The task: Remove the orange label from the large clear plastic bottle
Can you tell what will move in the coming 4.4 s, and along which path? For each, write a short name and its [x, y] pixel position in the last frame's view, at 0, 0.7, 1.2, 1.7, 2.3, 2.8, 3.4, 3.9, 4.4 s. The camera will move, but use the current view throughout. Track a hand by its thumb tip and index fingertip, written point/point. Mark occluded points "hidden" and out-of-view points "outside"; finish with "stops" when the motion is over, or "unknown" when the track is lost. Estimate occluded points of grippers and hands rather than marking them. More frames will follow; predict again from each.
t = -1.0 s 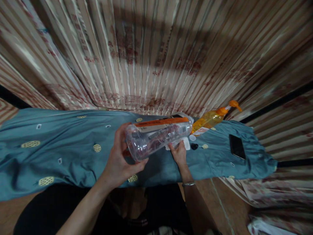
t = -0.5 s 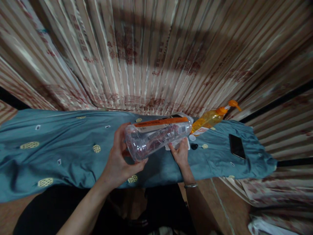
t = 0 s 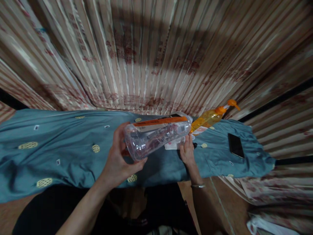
right hand: [180, 145]/[184, 134] [182, 141]/[179, 137] [173, 142]/[179, 133] [167, 141]/[180, 133] [169, 141]/[176, 138] [169, 140]/[178, 136] [178, 145]/[184, 136] [180, 146]/[180, 139] [181, 145]/[180, 139]

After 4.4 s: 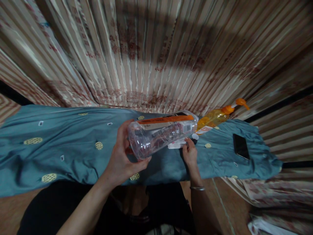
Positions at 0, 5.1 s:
right hand: [184, 144]/[183, 138] [172, 140]/[178, 138]

